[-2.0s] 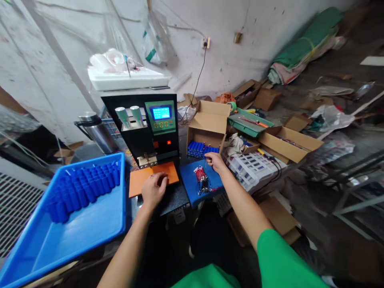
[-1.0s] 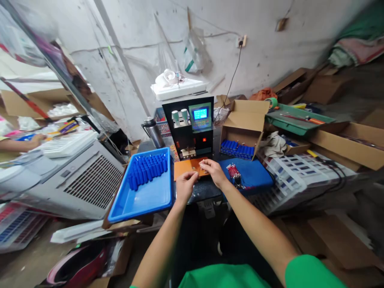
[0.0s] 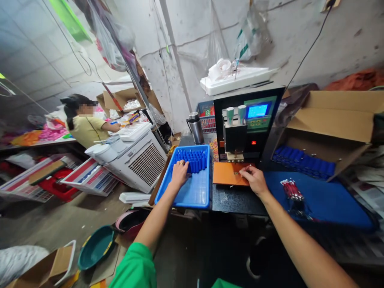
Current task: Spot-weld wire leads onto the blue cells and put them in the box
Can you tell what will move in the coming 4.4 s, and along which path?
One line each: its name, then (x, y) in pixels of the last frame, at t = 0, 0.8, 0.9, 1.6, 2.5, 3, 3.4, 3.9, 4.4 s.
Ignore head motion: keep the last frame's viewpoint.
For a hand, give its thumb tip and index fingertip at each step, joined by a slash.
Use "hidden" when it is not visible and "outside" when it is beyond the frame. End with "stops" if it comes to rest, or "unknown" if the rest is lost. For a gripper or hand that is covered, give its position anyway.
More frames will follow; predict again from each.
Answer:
red and black wire lead: (240, 171) (248, 166) (247, 165) (242, 161) (237, 160) (237, 160) (237, 160) (238, 164) (244, 167)
blue cylindrical battery cell: (182, 166) (227, 162) (229, 162) (234, 162) (232, 163) (232, 163) (232, 164) (233, 164) (238, 164)
left hand: (189, 173)/(189, 163) (232, 164)/(229, 159) (234, 165)/(232, 162) (238, 165)/(237, 160) (236, 165)/(236, 160) (236, 165)/(236, 160) (236, 166)/(236, 160) (238, 165)/(238, 163) (231, 171)/(231, 168)
right hand: (240, 170)/(242, 172) (250, 163)/(250, 166) (250, 162)/(250, 166) (243, 158)/(243, 162) (238, 158)/(237, 161) (238, 159)/(236, 161) (238, 159)/(237, 161) (238, 164)/(240, 167) (243, 163)/(246, 168)

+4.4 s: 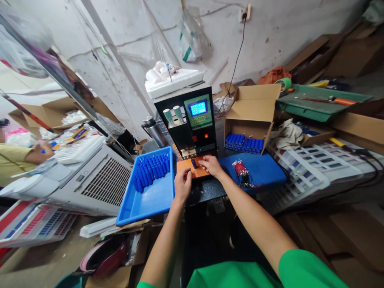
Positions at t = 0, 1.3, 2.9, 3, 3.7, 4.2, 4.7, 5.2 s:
left hand: (190, 171)/(191, 168) (200, 172)/(199, 163) (195, 166)/(196, 161) stops

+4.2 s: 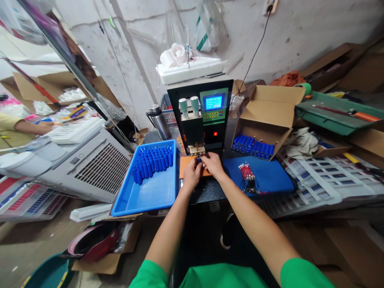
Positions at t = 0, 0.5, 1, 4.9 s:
left hand: (201, 163)/(201, 157) (202, 162)/(203, 159) (202, 163)/(203, 160) (205, 169)/(204, 167)
right hand: (201, 156)/(203, 160) (200, 155)/(203, 161) (209, 158)/(208, 156) (254, 163)/(256, 159)

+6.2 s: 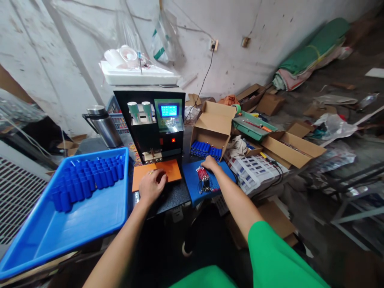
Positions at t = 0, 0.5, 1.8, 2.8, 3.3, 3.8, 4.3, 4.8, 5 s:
red and black wire lead: hidden (208, 159) (196, 168) (209, 159) (187, 168) (167, 180) (155, 198) (162, 184) (162, 183)
left hand: (165, 174)/(164, 171) (165, 174)/(163, 171) (192, 178)/(194, 171) (189, 184)/(191, 184) (184, 178)/(182, 174) (164, 186)/(165, 184) (156, 201)/(158, 203) (87, 209)/(90, 201) (91, 206)/(95, 197)
right hand: (202, 165)/(204, 165) (207, 148)/(208, 154) (193, 160)/(197, 164) (214, 142)/(217, 147) (190, 155)/(193, 160) (167, 172)/(168, 176) (152, 200)/(156, 201) (160, 183)/(165, 185) (159, 183)/(163, 185)

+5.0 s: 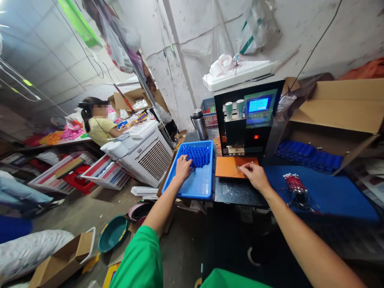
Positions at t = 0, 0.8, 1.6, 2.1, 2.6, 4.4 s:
red and black wire lead: (241, 167) (240, 168) (241, 169) (242, 172) (242, 175) (243, 175)
left hand: (191, 168)/(193, 163) (193, 167)/(194, 167) (195, 172)/(195, 173) (196, 178)/(194, 178) (196, 177)/(196, 177) (161, 177)/(163, 174)

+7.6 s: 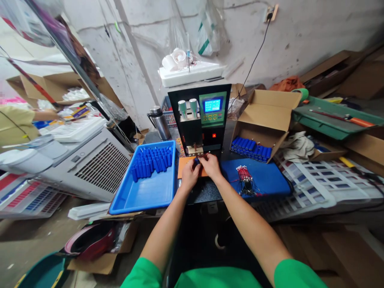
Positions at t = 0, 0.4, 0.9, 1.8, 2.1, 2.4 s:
red and black wire lead: (200, 158) (200, 158) (200, 158) (201, 160) (202, 161) (205, 164)
right hand: (199, 156)/(199, 159) (199, 156)/(199, 159) (199, 156)/(199, 159) (201, 160)/(202, 163) (201, 161)/(206, 166) (202, 160)/(205, 166)

